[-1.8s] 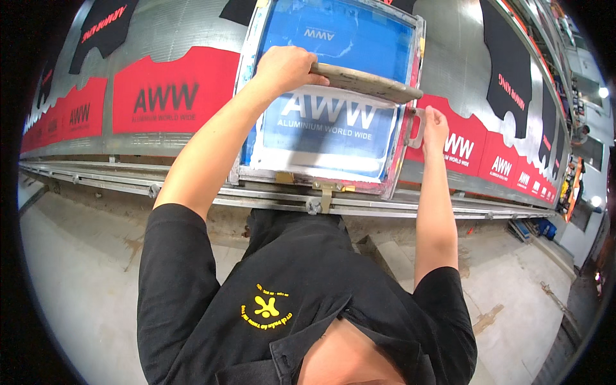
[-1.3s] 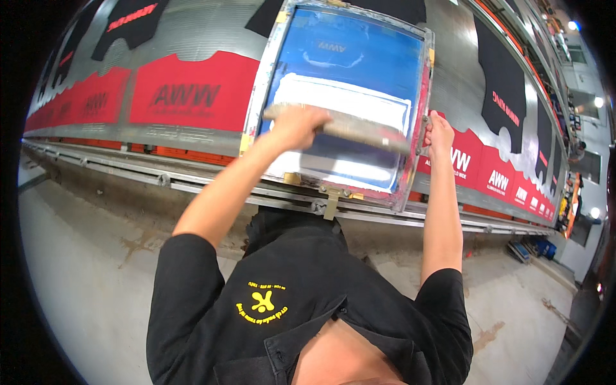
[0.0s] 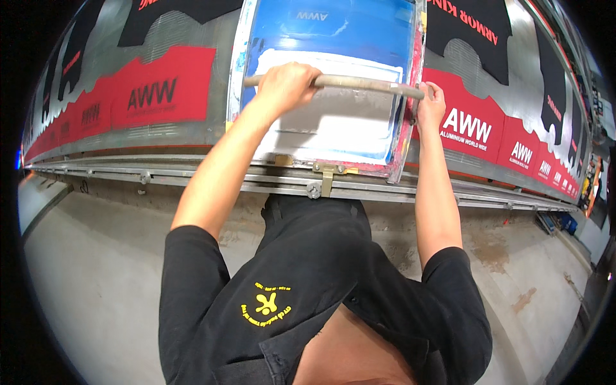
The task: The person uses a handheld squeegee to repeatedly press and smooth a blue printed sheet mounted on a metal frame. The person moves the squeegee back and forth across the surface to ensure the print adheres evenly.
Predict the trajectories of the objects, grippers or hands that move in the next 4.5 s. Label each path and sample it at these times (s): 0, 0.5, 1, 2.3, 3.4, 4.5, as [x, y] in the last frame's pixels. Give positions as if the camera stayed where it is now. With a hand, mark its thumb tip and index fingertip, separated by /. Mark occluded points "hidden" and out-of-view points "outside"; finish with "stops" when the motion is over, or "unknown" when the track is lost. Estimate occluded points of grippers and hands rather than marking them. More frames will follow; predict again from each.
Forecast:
wooden squeegee: [335, 84] [338, 56] [326, 135] [326, 130] [326, 134] [339, 58]
left hand: [315, 88]/[314, 80] [300, 62]/[280, 52] [280, 138]/[274, 122] [281, 132]/[273, 120] [288, 137]/[272, 126] [320, 64]/[318, 56]
right hand: [422, 84]/[424, 84] [390, 61]/[402, 52] [374, 143]/[372, 133] [375, 136]/[375, 126] [365, 143]/[377, 136] [427, 78]/[422, 83]

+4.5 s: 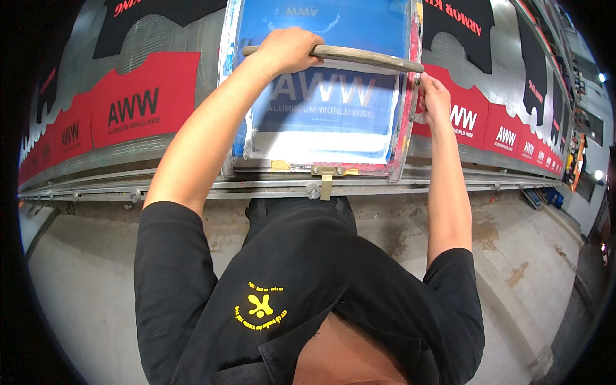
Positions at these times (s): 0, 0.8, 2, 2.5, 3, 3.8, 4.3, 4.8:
wooden squeegee: [337, 55] [307, 144] [282, 132] [282, 74] [276, 68] [279, 160] [282, 73] [279, 132]
blue printing screen in metal frame: [325, 65] [309, 58] [278, 85] stops
left hand: [316, 61]/[313, 53] [280, 160]/[295, 135] [250, 143]/[263, 125] [267, 79]/[273, 71] [249, 78]/[240, 69] [239, 170]/[242, 153] [253, 81]/[242, 76] [245, 136]/[242, 128]
right hand: [422, 73]/[417, 77] [412, 61]/[411, 61] [351, 74]/[352, 75] [362, 77]/[361, 80] [323, 70]/[334, 58] [323, 165]/[317, 155] [317, 78]/[331, 72] [316, 131]/[321, 125]

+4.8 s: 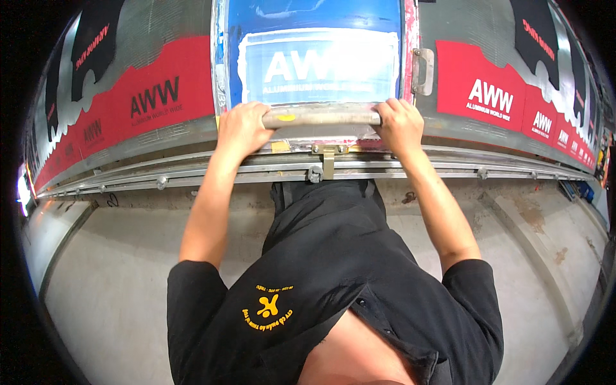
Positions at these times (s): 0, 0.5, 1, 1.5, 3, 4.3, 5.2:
wooden squeegee: [321, 116] [324, 40] [325, 113] [321, 88] [311, 123] [301, 42] [308, 80]
blue printing screen in metal frame: [318, 40] [318, 40] [318, 40] [317, 50] [305, 47] stops
left hand: [272, 122]/[268, 110] [281, 54]/[267, 47] [290, 129]/[268, 118] [300, 99]/[271, 84] [290, 134]/[295, 113] [271, 60]/[256, 49] [272, 91]/[258, 82]
right hand: [372, 116]/[380, 109] [372, 50]/[387, 40] [368, 123]/[383, 110] [410, 58]/[412, 69] [414, 34]/[411, 36] [341, 50]/[353, 38] [352, 84]/[362, 78]

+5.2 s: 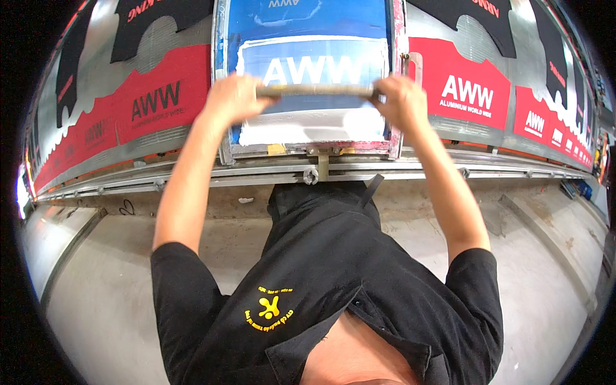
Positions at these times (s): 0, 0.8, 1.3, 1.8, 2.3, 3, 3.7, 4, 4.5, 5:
wooden squeegee: [316, 91] [314, 124] [320, 40] [318, 129] [323, 102] [314, 43] [310, 125] stops
blue printing screen in metal frame: [313, 50] [313, 50] [313, 50] [313, 50] [313, 50] [315, 55] [299, 42] [298, 45] [298, 48] [297, 50]
left hand: [274, 103]/[259, 93] [275, 130]/[266, 114] [283, 48]/[266, 40] [286, 139]/[270, 125] [309, 109]/[272, 98] [295, 59]/[297, 45] [284, 137]/[293, 111] [286, 138]/[293, 111] [285, 140]/[293, 114] [278, 144]/[289, 116]
right hand: [366, 98]/[377, 90] [362, 121]/[365, 113] [362, 42]/[382, 36] [368, 123]/[374, 121] [365, 95]/[384, 88] [421, 43]/[420, 49] [421, 30]/[419, 31] [408, 39]/[406, 39] [395, 44]/[396, 44] [392, 42]/[395, 42]

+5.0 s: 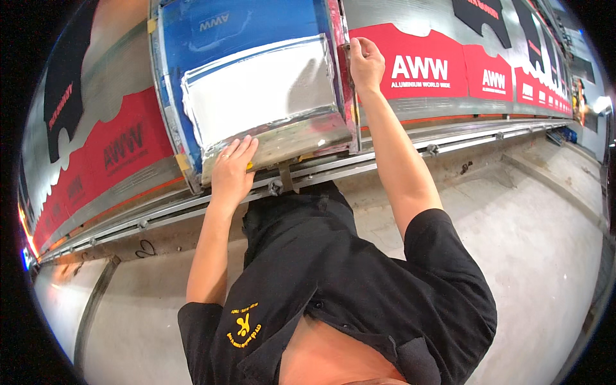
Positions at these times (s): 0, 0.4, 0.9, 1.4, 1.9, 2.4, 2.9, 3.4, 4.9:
wooden squeegee: [279, 146] [344, 153] [374, 155] [361, 151] [361, 149] [359, 139] [360, 139] [347, 135] [274, 134]
blue printing screen in metal frame: [255, 69] [326, 60] [348, 69] [351, 59] [341, 59] [325, 67] [324, 68] [329, 65] [257, 75]
left hand: [250, 172]/[256, 141] [326, 162]/[336, 135] [357, 163]/[359, 150] [322, 158]/[327, 146] [324, 162]/[327, 149] [255, 129]/[247, 103] [221, 108]/[207, 89] [331, 148]/[329, 122] [245, 155]/[250, 135]
right hand: [354, 40]/[358, 40] [466, 56]/[467, 55] [489, 85]/[486, 86] [463, 87]/[460, 89] [451, 88]/[461, 88] [390, 151]/[383, 133] [391, 152]/[383, 133] [387, 135]/[388, 123] [355, 36]/[359, 38]

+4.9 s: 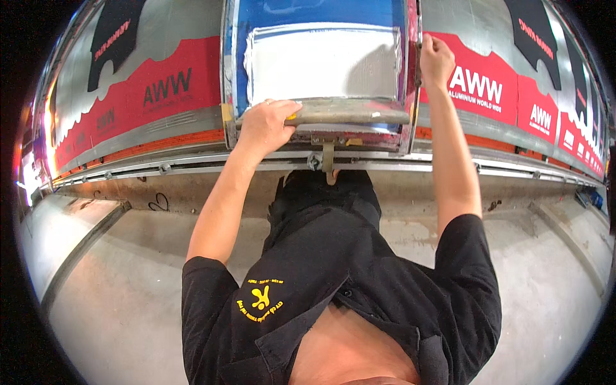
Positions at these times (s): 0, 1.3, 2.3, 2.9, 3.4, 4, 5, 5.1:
wooden squeegee: [327, 113] [326, 32] [321, 126] [325, 25] [321, 103] [323, 42] [326, 73] [328, 50]
left hand: [290, 128]/[300, 108] [303, 38]/[301, 30] [276, 142]/[275, 115] [291, 35]/[274, 32] [280, 113]/[275, 99] [294, 53]/[277, 48] [307, 82]/[283, 70] [311, 59]/[288, 46]
right hand: [426, 36]/[427, 39] [416, 40]/[420, 47] [373, 134]/[369, 119] [368, 30]/[383, 25] [371, 105]/[372, 98] [363, 52]/[384, 43] [423, 47]/[422, 59] [438, 49]/[439, 58]

